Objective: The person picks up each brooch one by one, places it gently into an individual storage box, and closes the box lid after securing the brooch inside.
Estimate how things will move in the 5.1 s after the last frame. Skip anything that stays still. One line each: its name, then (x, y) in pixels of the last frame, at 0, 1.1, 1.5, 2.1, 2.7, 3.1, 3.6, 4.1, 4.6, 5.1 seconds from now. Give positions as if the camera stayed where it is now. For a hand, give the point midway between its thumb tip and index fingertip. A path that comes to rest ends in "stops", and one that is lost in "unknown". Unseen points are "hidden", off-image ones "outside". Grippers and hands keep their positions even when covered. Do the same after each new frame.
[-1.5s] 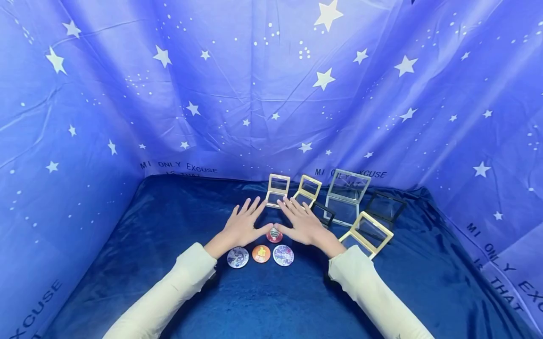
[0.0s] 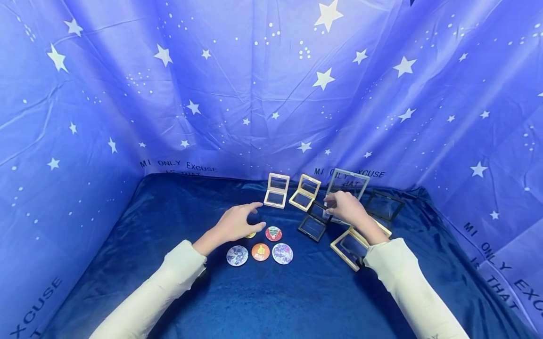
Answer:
small black display box: (315, 221) (315, 221) (314, 220) (312, 221) (303, 221) stops
red brooch with green design: (273, 234) (273, 234) (273, 234) (273, 234) (273, 234) (273, 234) (274, 233) (275, 232) (277, 229) (289, 225)
left hand: (271, 215) (281, 226) (282, 228) (284, 232) (284, 234) (285, 235) (284, 236) (286, 236) (288, 232) (300, 229)
right hand: (332, 206) (333, 208) (331, 207) (323, 205) (315, 204) (311, 204) stops

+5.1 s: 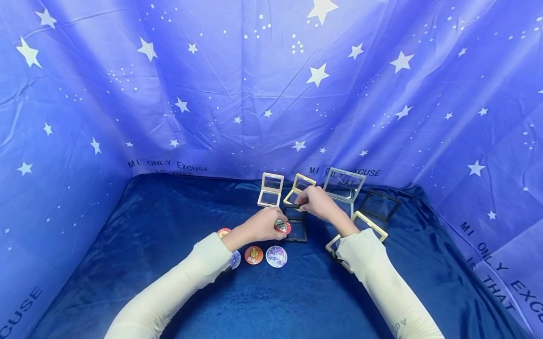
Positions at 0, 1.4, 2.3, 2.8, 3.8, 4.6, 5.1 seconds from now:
red brooch with green design: (283, 227) (294, 228) stops
left hand: (294, 231) (305, 230) (306, 232) (306, 232) (306, 214) (298, 205) (295, 210)

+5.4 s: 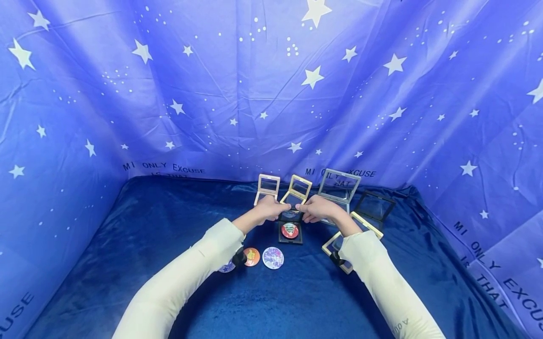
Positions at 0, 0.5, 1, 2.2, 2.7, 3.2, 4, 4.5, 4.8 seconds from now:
left hand: (293, 212) (292, 212) (294, 215) (292, 229) (290, 230) stops
right hand: (306, 211) (305, 212) (305, 214) (304, 227) (304, 231) (304, 233) stops

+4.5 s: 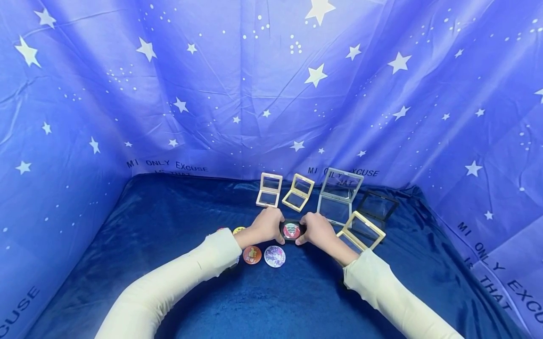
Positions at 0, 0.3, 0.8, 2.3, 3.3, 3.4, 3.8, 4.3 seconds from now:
small black display box: (292, 230) (292, 230) (292, 230) (292, 231) (280, 220) (274, 216) (246, 202) (215, 196)
red brooch with green design: (292, 230) (292, 230) (292, 230) (292, 231) (280, 220) (275, 216) (247, 202) (215, 196)
large yellow display box: (356, 241) (356, 241) (356, 241) (356, 241) (354, 241) (354, 241) (350, 236) (334, 223)
left hand: (292, 233) (292, 233) (292, 234) (290, 232) (278, 222) (273, 217) (245, 200) (212, 195)
right hand: (304, 237) (304, 236) (305, 236) (368, 216) (384, 236) (383, 234) (378, 224) (355, 205)

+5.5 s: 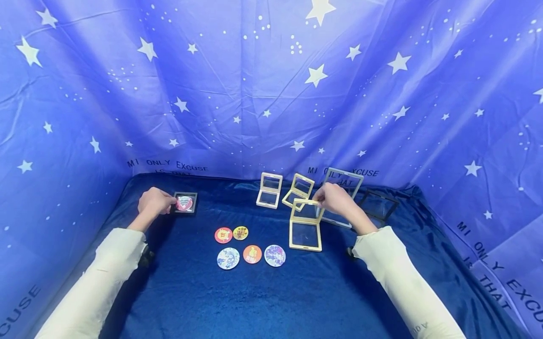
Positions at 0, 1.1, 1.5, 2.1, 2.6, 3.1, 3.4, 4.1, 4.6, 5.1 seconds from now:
left hand: (180, 203) (177, 203) (177, 203) (208, 186) (263, 206) (285, 238) (287, 250) (284, 260) (283, 259) (286, 253)

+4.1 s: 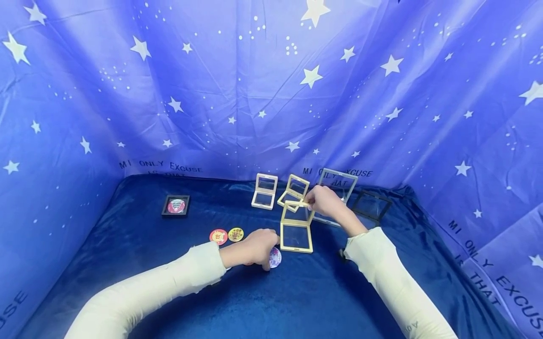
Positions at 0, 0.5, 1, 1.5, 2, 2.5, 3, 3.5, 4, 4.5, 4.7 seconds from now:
purple and white brooch: (271, 257) (273, 255) (273, 251) (288, 232) (296, 228) (296, 231) (298, 233) stops
left hand: (280, 261) (279, 260) (281, 254) (297, 235) (304, 233) (304, 237) stops

